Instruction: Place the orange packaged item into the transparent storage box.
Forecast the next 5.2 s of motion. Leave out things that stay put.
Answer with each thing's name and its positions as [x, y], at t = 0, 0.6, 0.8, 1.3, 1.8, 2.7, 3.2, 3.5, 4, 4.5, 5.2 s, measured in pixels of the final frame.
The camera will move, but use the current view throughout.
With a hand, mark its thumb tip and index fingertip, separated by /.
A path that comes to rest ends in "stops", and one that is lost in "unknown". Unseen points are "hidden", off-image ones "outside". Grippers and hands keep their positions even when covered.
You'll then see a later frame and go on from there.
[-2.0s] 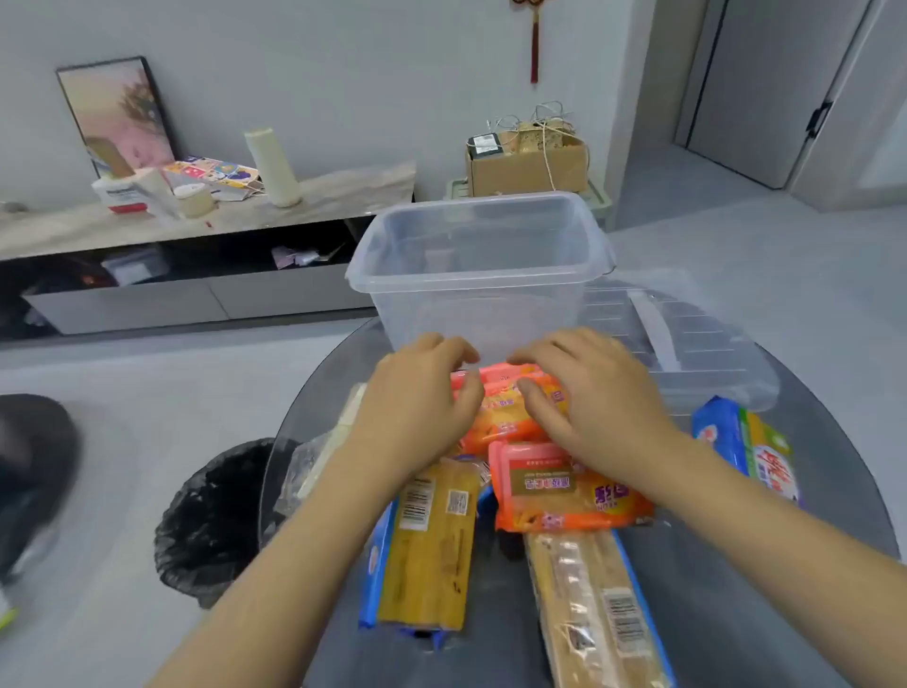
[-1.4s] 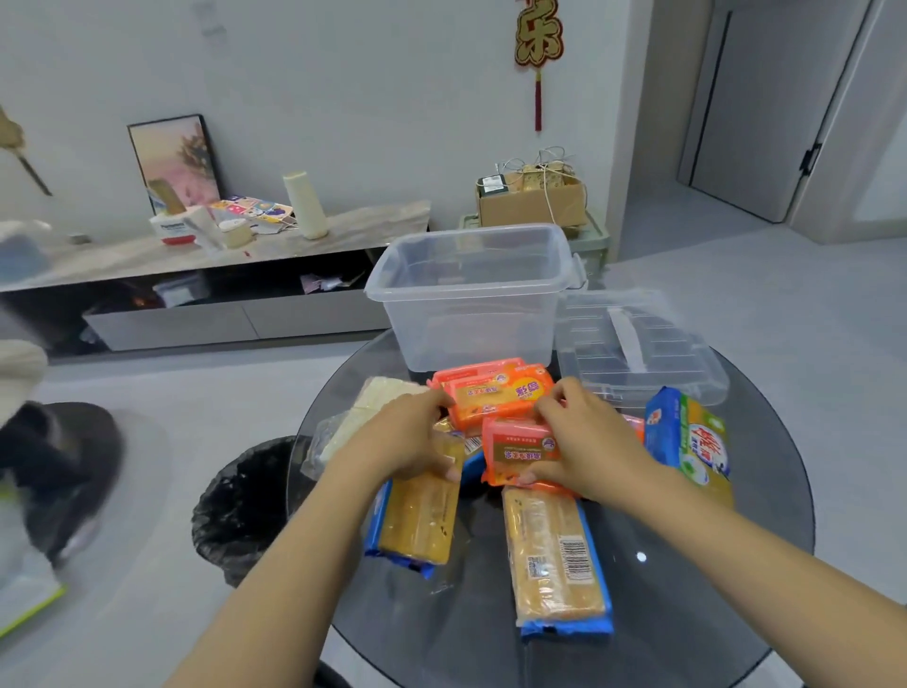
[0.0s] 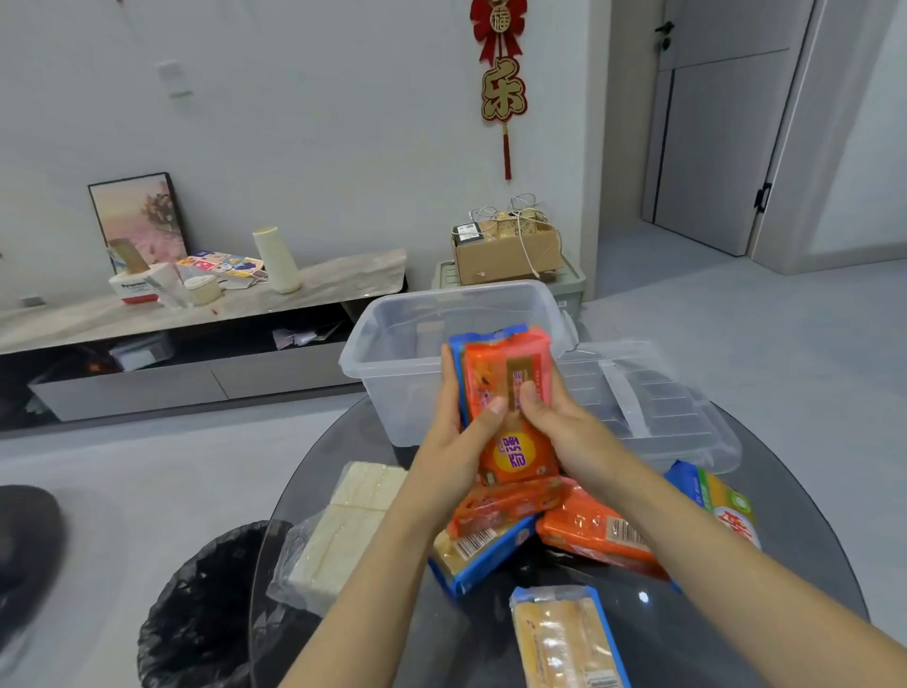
orange soap packet: [510, 407] [492, 367] [484, 287] [491, 335] [511, 371] [518, 368] stops
blue and yellow soap packet: [463, 380] [446, 361] [468, 336] [465, 348] hidden hidden hidden hidden hidden hidden hidden
orange soap packet: [507, 505] [507, 505] [507, 505] [507, 505] [507, 505] [507, 505] [507, 484] [494, 492] [490, 441] [457, 384] [449, 381]
orange soap packet: [601, 532] [601, 532] [601, 532] [601, 532] [601, 532] [601, 532] [601, 532] [587, 513] [531, 441] [487, 366] [448, 341]
left hand: [509, 398]/[480, 348] [493, 368]/[484, 329] [474, 270]/[477, 272] [495, 315]/[484, 341] [508, 364]/[504, 377] [507, 406]/[517, 392] [515, 530]/[491, 456] [506, 534]/[471, 474] [499, 439]/[525, 428] [485, 359]/[493, 359] [440, 334]/[445, 335]
right hand: [518, 384]/[504, 344] [501, 362]/[494, 313] [485, 260]/[474, 261] [504, 300]/[514, 312] [541, 323]/[516, 300] [538, 408]/[526, 377] [533, 517]/[536, 428] [550, 530]/[563, 483] [517, 387]/[547, 397] [497, 320]/[507, 323] [458, 338]/[452, 343]

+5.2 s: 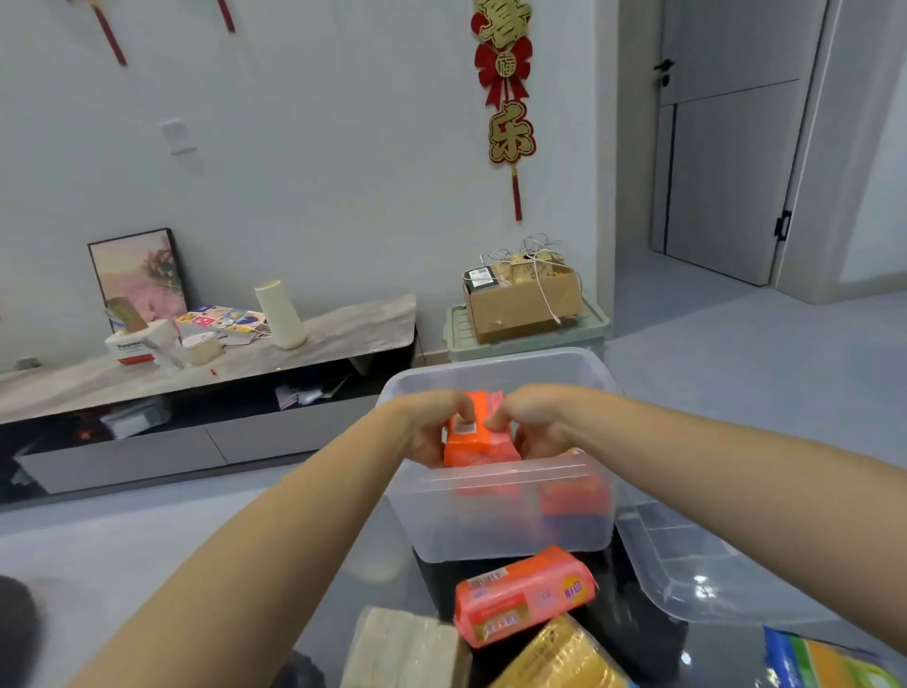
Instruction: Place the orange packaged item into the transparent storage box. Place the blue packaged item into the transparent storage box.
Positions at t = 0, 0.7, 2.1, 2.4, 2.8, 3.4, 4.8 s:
orange soap packet: [482, 479] [512, 510] [514, 518] stops
orange soap packet: [480, 434] [509, 467] [514, 490] stops
blue and yellow soap packet: [563, 662] [563, 662] [562, 650] [568, 687] [580, 634] [555, 653] [440, 474]
blue and green soap packet: [829, 665] [829, 665] [773, 661] [738, 678] [659, 652] [621, 639] [451, 436]
left hand: [471, 427]/[475, 423] [499, 444]/[493, 462] outside/[570, 623] outside/[600, 640] [615, 651]/[653, 641] [649, 678]/[612, 620] [446, 434]/[451, 441]
right hand: [494, 432]/[488, 442] [527, 422]/[523, 438] outside/[775, 642] outside/[749, 644] outside/[682, 574] [675, 686]/[613, 553] [463, 443]/[453, 452]

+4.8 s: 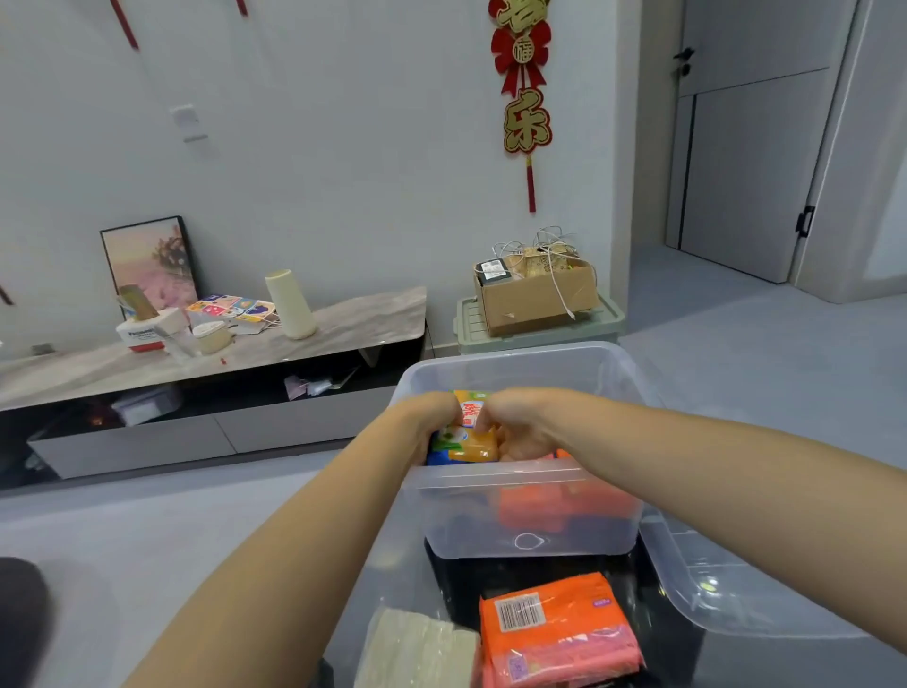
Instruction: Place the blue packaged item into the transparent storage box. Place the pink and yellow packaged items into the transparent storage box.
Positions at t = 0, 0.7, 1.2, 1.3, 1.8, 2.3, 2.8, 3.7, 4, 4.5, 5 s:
pink and orange soap packet: [558, 631] [558, 631] [558, 631] [558, 631] [578, 653] outside outside outside outside [578, 425] [571, 465]
blue and yellow soap packet: [453, 468] [464, 512] [466, 520] [466, 522] [467, 530] stops
blue and green soap packet: [466, 430] [471, 456] [470, 466] [470, 469] [468, 483] stops
blue and yellow soap packet: outside outside outside outside outside outside outside outside [628, 605] [559, 360] [578, 425]
left hand: [462, 427]/[468, 435] [455, 436]/[455, 442] [478, 433]/[501, 407] [498, 479]/[525, 450] outside/[582, 628] outside/[561, 679] outside/[565, 678] outside [618, 589]/[630, 565] [544, 339]/[544, 365] [563, 419]/[563, 429]
right hand: [480, 437]/[469, 446] [502, 455]/[497, 461] [522, 433]/[502, 417] [549, 483]/[527, 455] outside outside outside/[690, 685] outside/[655, 628] [646, 577]/[605, 568] [570, 352]/[557, 357] [578, 393]/[587, 395]

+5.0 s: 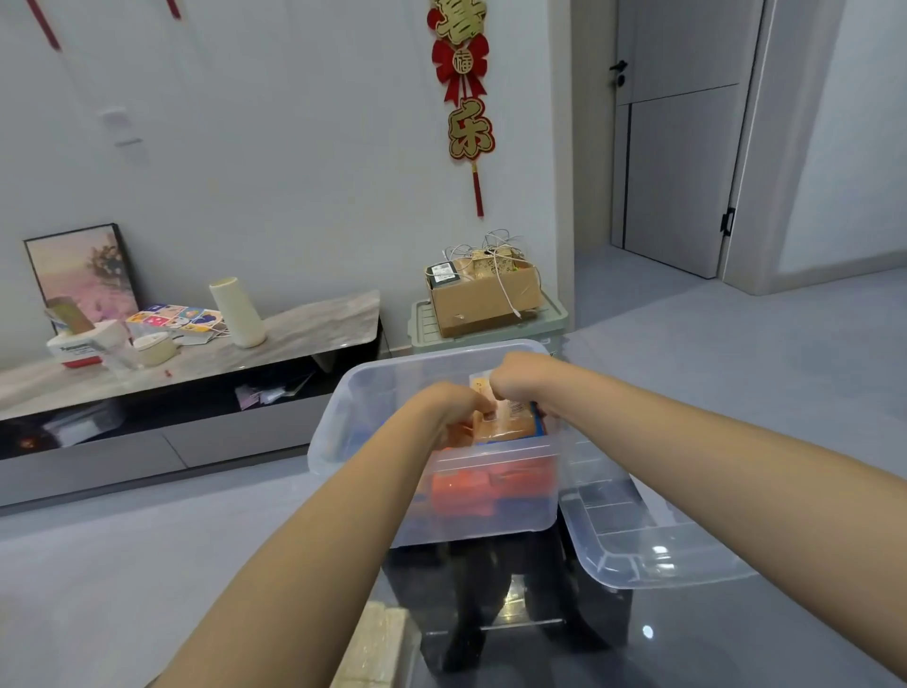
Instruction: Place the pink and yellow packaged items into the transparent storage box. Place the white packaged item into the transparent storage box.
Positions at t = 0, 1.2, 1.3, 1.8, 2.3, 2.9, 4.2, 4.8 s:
pink and orange soap packet: [489, 451] [526, 424] stops
blue and yellow soap packet: [502, 416] [453, 443] stops
white bars in clear wrap: [380, 648] [380, 648] [380, 648] [376, 640] [403, 615] [399, 365] [380, 423] [380, 423]
left hand: [490, 412]/[489, 420] [390, 535]/[419, 504] [378, 597]/[409, 568] outside/[311, 637] [339, 672]/[345, 634] [360, 363]/[368, 364] [399, 408]/[413, 387] [641, 531]/[654, 508]
right hand: [499, 386]/[502, 388] [408, 519]/[394, 485] [394, 584]/[384, 543] outside/[392, 627] outside/[381, 609] [409, 372]/[391, 334] [439, 396]/[440, 374] [686, 536]/[672, 503]

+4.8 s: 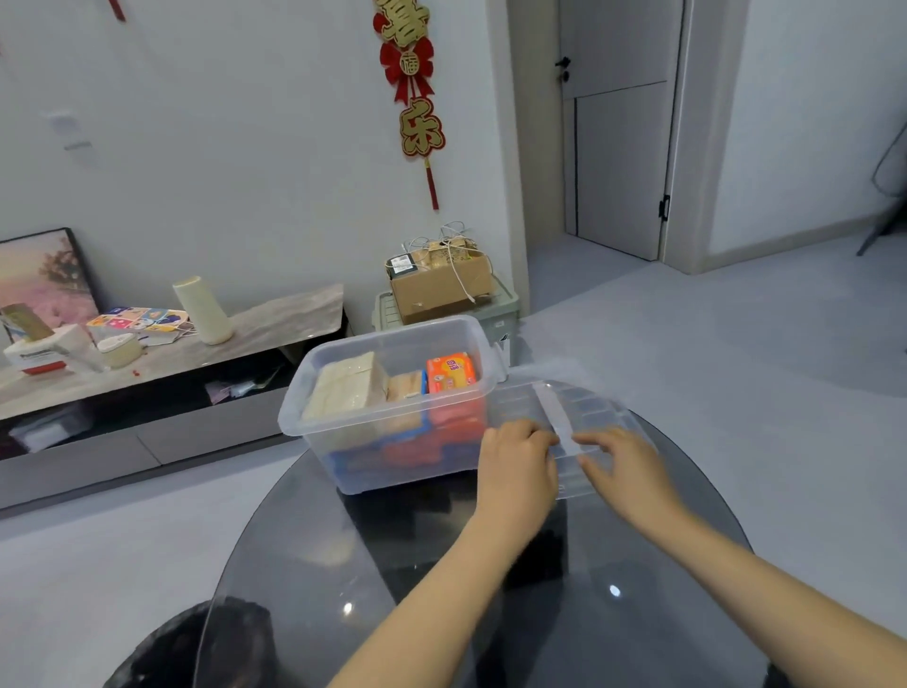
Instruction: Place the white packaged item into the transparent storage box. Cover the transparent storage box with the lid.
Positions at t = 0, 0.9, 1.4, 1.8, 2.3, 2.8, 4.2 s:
transparent box lid: [564, 426] [627, 417] [485, 319] [378, 366] [375, 363] [386, 362] [390, 363]
left hand: [541, 448]/[554, 433] [586, 432]/[572, 410] [444, 380]/[430, 345] [379, 417]/[364, 401] [402, 400]/[400, 378] [401, 371]/[410, 361] [306, 383]/[291, 403]
right hand: [580, 454]/[572, 432] [647, 459]/[689, 451] [518, 374]/[563, 332] [441, 376]/[461, 338] [459, 342]/[468, 319] [453, 345]/[475, 308] [461, 343]/[483, 351]

